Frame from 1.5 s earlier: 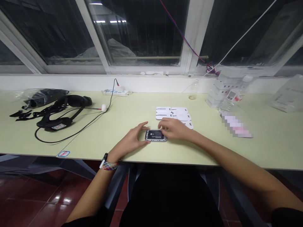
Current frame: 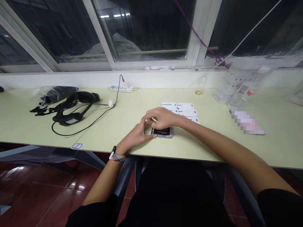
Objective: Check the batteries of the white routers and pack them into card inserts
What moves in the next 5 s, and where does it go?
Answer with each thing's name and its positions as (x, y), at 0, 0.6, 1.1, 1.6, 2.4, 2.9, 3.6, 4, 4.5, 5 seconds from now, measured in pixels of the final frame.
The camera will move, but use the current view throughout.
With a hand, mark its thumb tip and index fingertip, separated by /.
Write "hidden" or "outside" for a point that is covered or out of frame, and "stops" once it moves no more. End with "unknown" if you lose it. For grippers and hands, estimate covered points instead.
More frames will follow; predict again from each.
black battery: (162, 131) (161, 125) (178, 130) (178, 131) (179, 131) (179, 131) (173, 126) (164, 124) (161, 131) (162, 130)
right hand: (154, 124)/(155, 124) (159, 131)/(160, 125) (188, 135)/(187, 128) (188, 138)/(186, 129) (188, 137)/(187, 129) (188, 136)/(187, 128) (177, 127)/(178, 120) (161, 129)/(160, 121) (161, 125)/(157, 128) (168, 127)/(162, 124)

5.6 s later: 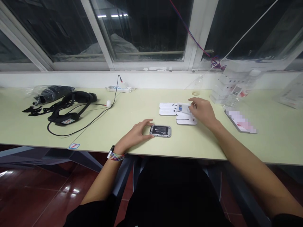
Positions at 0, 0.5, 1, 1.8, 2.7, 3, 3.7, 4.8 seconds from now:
white pocket router: (160, 131) (161, 135) (160, 133) (160, 132) (160, 129) (161, 130) (160, 129) (166, 101)
white router back cover: (185, 108) (161, 128) (160, 130) (161, 129) (161, 126) hidden hidden hidden
left hand: (154, 136)/(154, 120) (154, 136)/(154, 119) (154, 135)/(158, 126) (154, 136)/(156, 128) (153, 131)/(158, 127) (154, 132)/(162, 127) (153, 130)/(157, 125) (163, 118)/(164, 111)
right hand: (192, 107)/(187, 103) (167, 122)/(164, 121) (167, 130)/(164, 128) (169, 135)/(163, 130) (168, 130)/(157, 123) (168, 132)/(158, 128) (165, 131)/(159, 127) (171, 99)/(167, 96)

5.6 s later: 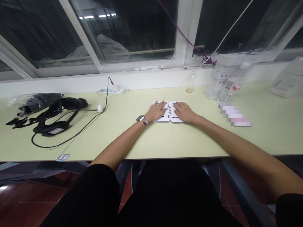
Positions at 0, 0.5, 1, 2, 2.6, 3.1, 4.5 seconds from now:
white pocket router: (164, 116) (164, 120) (164, 121) (160, 128) stops
right hand: (174, 109)/(173, 105) (175, 109)/(173, 106) (174, 110)/(173, 106) (164, 123)/(158, 121) (169, 129)/(165, 132) (169, 129)/(169, 133) (169, 126)/(166, 131)

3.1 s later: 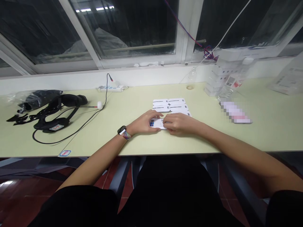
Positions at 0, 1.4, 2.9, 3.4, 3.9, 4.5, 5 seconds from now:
white router back cover: (159, 123) (158, 123) (162, 114) (178, 106) stops
left hand: (160, 129)/(164, 117) (159, 130)/(163, 116) (160, 128)/(162, 108) (152, 130)/(153, 110) (151, 129)/(151, 110) (150, 127)/(152, 110) (150, 127)/(152, 113)
right hand: (169, 126)/(168, 130) (169, 123)/(166, 128) (171, 111)/(172, 116) (184, 107)/(181, 101) (160, 120)/(157, 123) (154, 123)/(155, 122) (154, 121)/(154, 120)

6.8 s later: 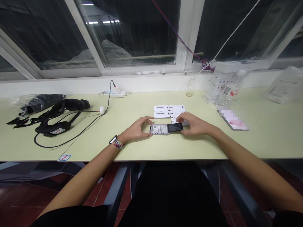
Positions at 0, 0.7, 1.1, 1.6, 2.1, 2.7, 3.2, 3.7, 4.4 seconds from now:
black battery: (175, 127) (175, 128) (175, 128) (175, 128) (175, 128) (169, 118) (162, 123) (161, 130) (162, 129)
right hand: (183, 132)/(179, 125) (183, 132)/(179, 125) (183, 132)/(179, 125) (183, 132)/(178, 125) (183, 132)/(178, 125) (168, 126)/(165, 113) (160, 127)/(157, 122) (159, 126)/(154, 127) (172, 117)/(173, 113)

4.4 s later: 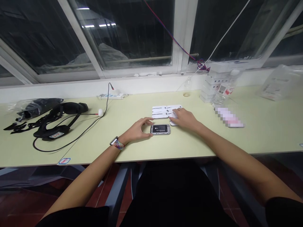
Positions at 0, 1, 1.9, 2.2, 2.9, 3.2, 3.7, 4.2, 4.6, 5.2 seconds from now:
white pocket router: (160, 130) (159, 132) (160, 131) (158, 127) (156, 125) (155, 124) (155, 126) (156, 131) (159, 111) (159, 104)
white router back cover: (174, 113) (159, 127) (160, 129) (158, 126) hidden hidden hidden hidden hidden hidden
left hand: (152, 134)/(154, 120) (151, 135)/(155, 121) (153, 135)/(155, 127) (151, 130)/(153, 128) (153, 128)/(156, 124) (152, 127)/(154, 124) (153, 127)/(154, 121) (150, 123)/(152, 122) (148, 121)/(150, 115) (153, 114)/(155, 110)
right hand: (170, 117)/(171, 113) (162, 122)/(158, 125) (168, 133)/(163, 131) (168, 128)/(161, 128) (163, 126)/(161, 103) (163, 124)/(156, 121) (161, 126)/(154, 117) (159, 136)/(153, 130) (159, 112)/(156, 109) (160, 104)/(157, 102)

